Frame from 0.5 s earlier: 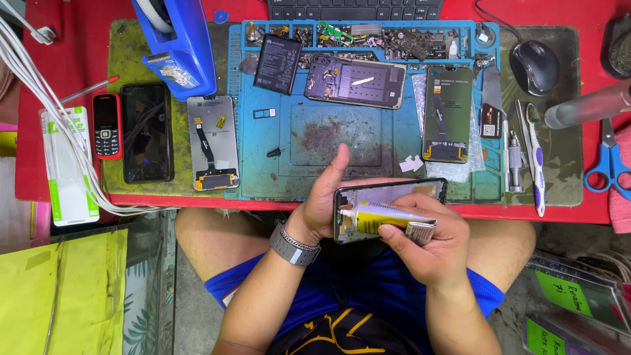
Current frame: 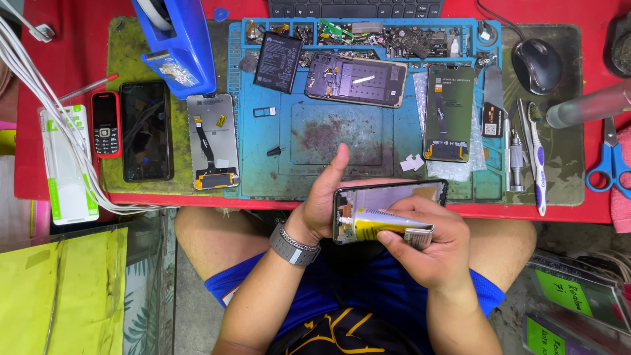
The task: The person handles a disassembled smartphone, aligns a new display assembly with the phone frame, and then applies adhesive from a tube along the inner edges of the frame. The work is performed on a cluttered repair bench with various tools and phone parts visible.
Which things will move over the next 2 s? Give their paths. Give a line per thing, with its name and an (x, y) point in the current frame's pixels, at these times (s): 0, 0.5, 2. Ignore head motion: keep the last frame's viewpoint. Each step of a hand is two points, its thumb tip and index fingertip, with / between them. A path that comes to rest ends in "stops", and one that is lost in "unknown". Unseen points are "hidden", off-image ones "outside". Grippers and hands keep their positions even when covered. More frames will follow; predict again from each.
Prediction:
yellow and silver adhesive tube: (386, 227) (386, 231) (379, 238)
right hand: (378, 230)/(381, 218) (376, 233)/(378, 225) (373, 242)/(374, 233)

